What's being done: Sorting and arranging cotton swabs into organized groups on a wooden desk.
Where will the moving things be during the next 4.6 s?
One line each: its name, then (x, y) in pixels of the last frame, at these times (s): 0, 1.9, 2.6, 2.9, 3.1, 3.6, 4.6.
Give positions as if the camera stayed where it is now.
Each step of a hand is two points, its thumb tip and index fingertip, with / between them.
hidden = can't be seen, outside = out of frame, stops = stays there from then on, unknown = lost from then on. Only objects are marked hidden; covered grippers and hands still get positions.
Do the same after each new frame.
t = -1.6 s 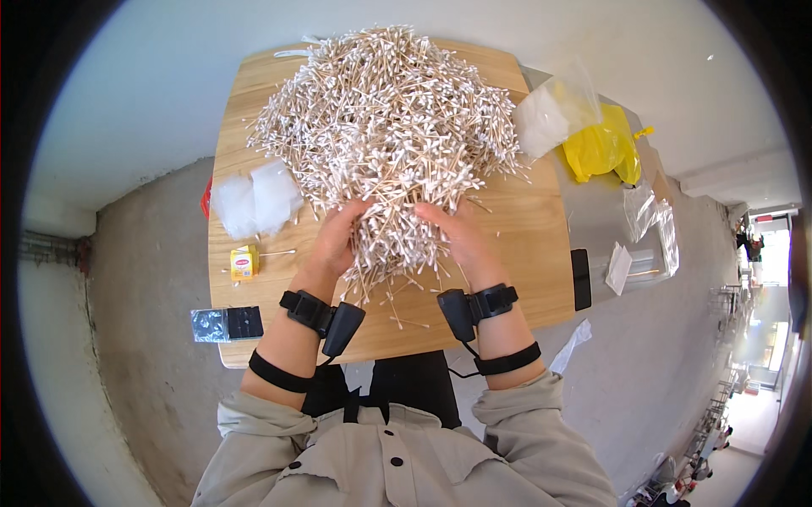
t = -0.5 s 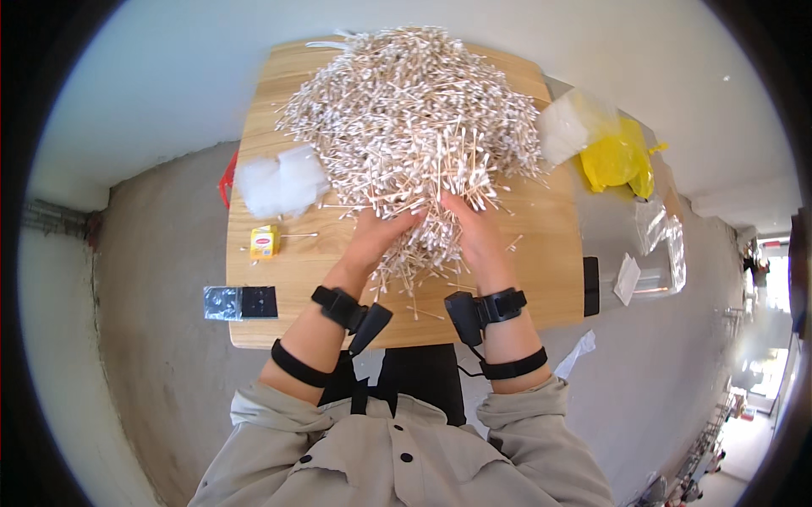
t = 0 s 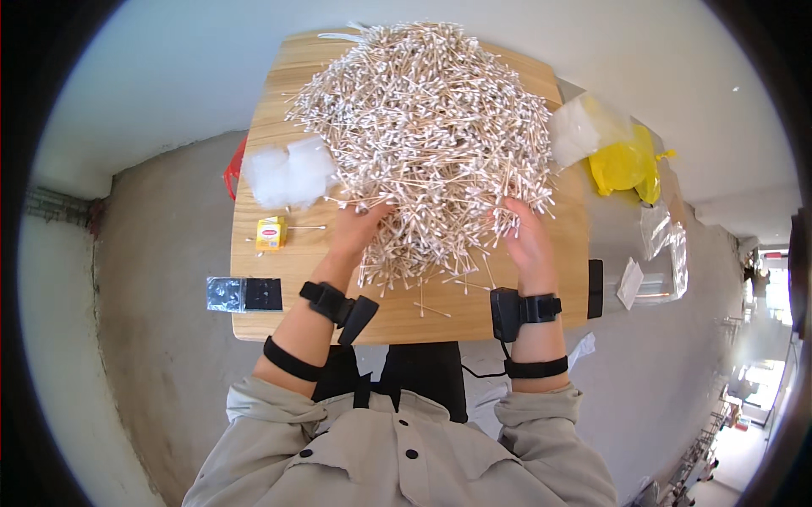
large heap of cotton swabs: (422, 142) (433, 125) (426, 128) stops
left hand: (387, 204)/(382, 190) (422, 248)/(413, 195) (397, 257)/(368, 210) (412, 313)/(400, 267) (402, 327)/(393, 282) (381, 308)/(369, 275) (377, 307)/(364, 271)
right hand: (508, 200)/(505, 193) (433, 283)/(446, 262) (432, 253)/(452, 237) (406, 248)/(426, 225) (399, 260)/(407, 235) (413, 298)/(420, 292) (387, 267)/(401, 239)

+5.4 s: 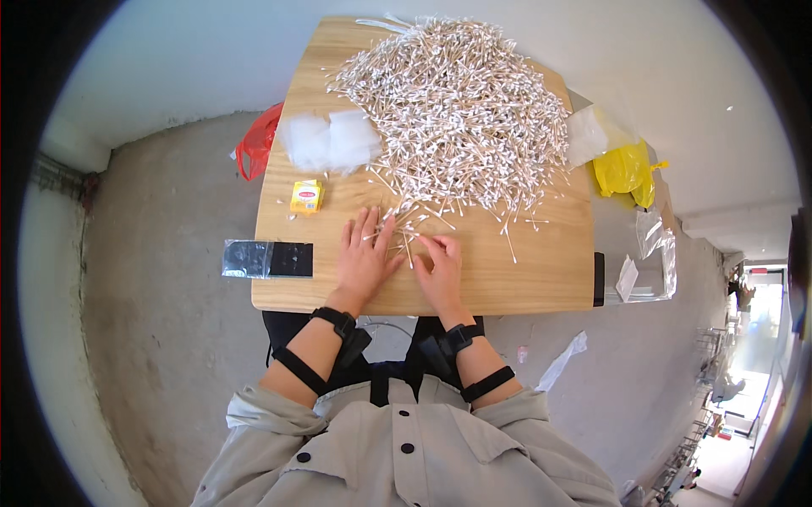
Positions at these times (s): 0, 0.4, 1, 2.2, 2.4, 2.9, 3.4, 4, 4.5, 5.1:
small bunch of cotton swabs: (400, 228) (395, 236) (393, 237) (408, 241) (409, 242) (403, 259) (403, 258) (397, 254) (404, 261) (398, 262)
left hand: (397, 258)/(393, 215) (386, 274)/(380, 233) (384, 271)/(364, 228) (384, 271)/(391, 241) (400, 269)/(395, 234) (414, 284)/(396, 242) (403, 278)/(388, 236) (394, 274)/(386, 237) (409, 296)/(401, 254) (414, 289)/(400, 249)
right hand: (417, 260)/(422, 238) (435, 304)/(425, 299) outside (436, 261)/(439, 251) (434, 242)/(438, 235) (406, 249)/(403, 236) (426, 269)/(430, 251) (428, 256)/(428, 245) (425, 250)/(420, 238) (416, 234)/(415, 222)

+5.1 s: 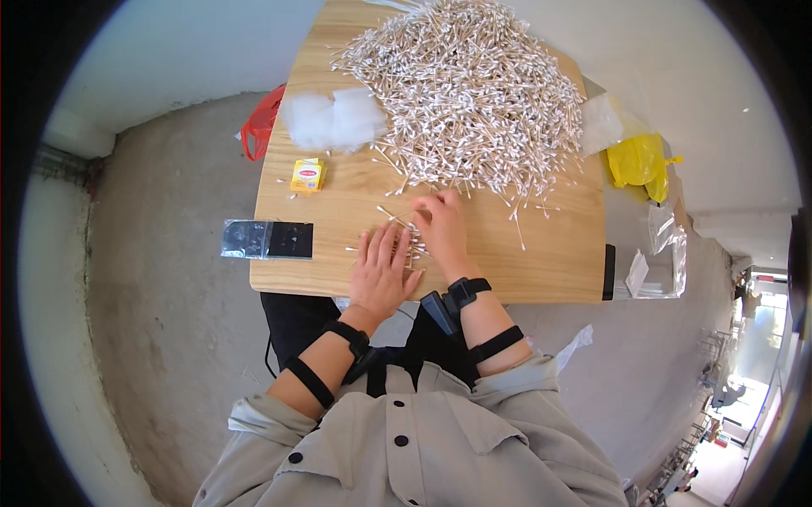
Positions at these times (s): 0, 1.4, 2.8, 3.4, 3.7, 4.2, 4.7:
small bunch of cotton swabs: (401, 243) (405, 230) (402, 218) stops
single cotton swab: hidden hidden (334, 246) (351, 228) (424, 249) (424, 265) (443, 237)
left hand: (418, 273)/(405, 230) (416, 255)/(396, 207) (318, 260)/(313, 259) (336, 248)/(337, 241) (394, 263)/(393, 256) (338, 231)/(336, 229) (403, 241)/(395, 197)
right hand: (421, 215)/(420, 203) outside (377, 242)/(376, 234) (417, 226)/(419, 215) (420, 239)/(409, 239) (421, 252)/(415, 249) (442, 224)/(431, 226)

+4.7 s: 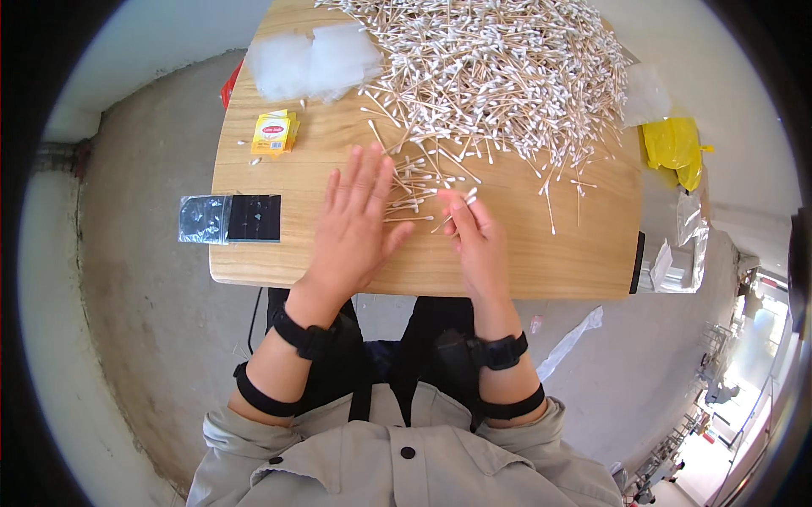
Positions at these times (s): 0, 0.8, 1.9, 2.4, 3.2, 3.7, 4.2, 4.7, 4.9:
small bunch of cotton swabs: (406, 189) hidden (377, 215) (375, 212) (376, 210) (377, 210) (381, 208) (381, 206) (377, 202)
single cotton swab: hidden hidden hidden hidden hidden (400, 220) (440, 231) (565, 238) (588, 233)
right hand: (454, 197)/(439, 198) (421, 183)/(424, 186) (409, 220)/(409, 206) (423, 222)/(426, 215) (416, 225)/(415, 216) (416, 219)/(419, 211) (450, 243)/(448, 230) (561, 251)/(561, 245) (577, 249)/(578, 241)

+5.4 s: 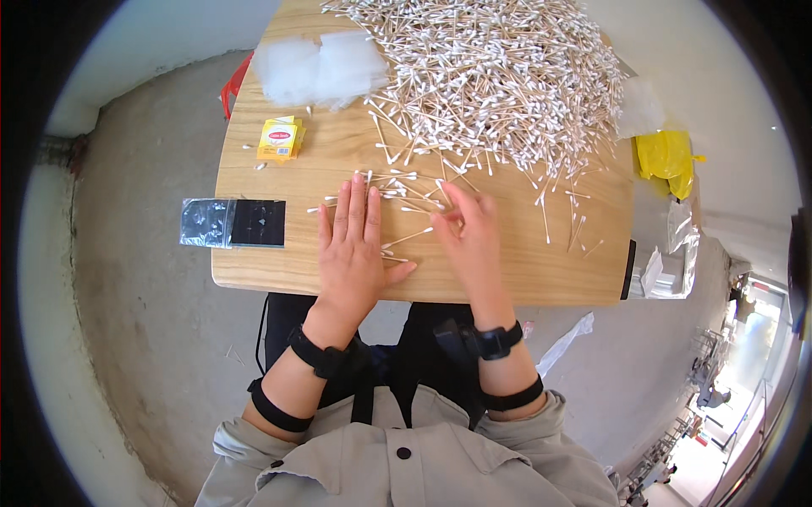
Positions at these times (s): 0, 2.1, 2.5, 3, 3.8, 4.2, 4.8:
small bunch of cotton swabs: (387, 210) (398, 224) (397, 224) (396, 224) (397, 224) (398, 225) (382, 226)
left hand: (405, 266)/(371, 190) (402, 294)/(385, 225) unknown
right hand: (439, 214)/(443, 192) (441, 192)/(445, 186) (439, 192)/(438, 180) (450, 185)/(450, 182) (487, 208)/(486, 198) (520, 216)/(521, 208) (476, 215)/(483, 199)

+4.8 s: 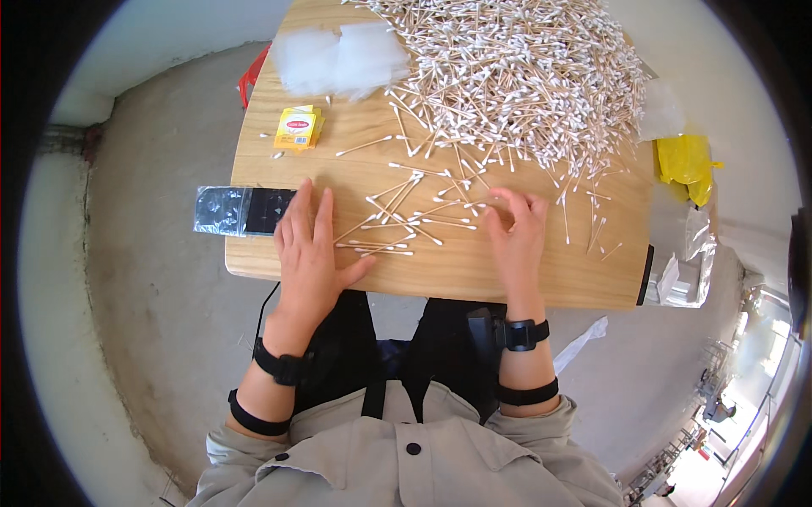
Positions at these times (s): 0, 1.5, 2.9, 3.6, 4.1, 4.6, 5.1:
small bunch of cotton swabs: (396, 218) (396, 218) (396, 218) (399, 215) (394, 223) (395, 214) (411, 226)
left hand: (363, 259)/(335, 195) (218, 368)/(234, 315) (198, 221)/(290, 170) (411, 269)/(382, 192) (389, 280)/(373, 207) (402, 248)/(391, 194) (435, 268)/(432, 209)
right hand: (492, 210)/(500, 194) (471, 218)/(469, 205) (469, 220)/(468, 209) (456, 222)/(459, 208) (452, 235)/(458, 203) (456, 203)/(464, 197) (447, 211)/(444, 201)

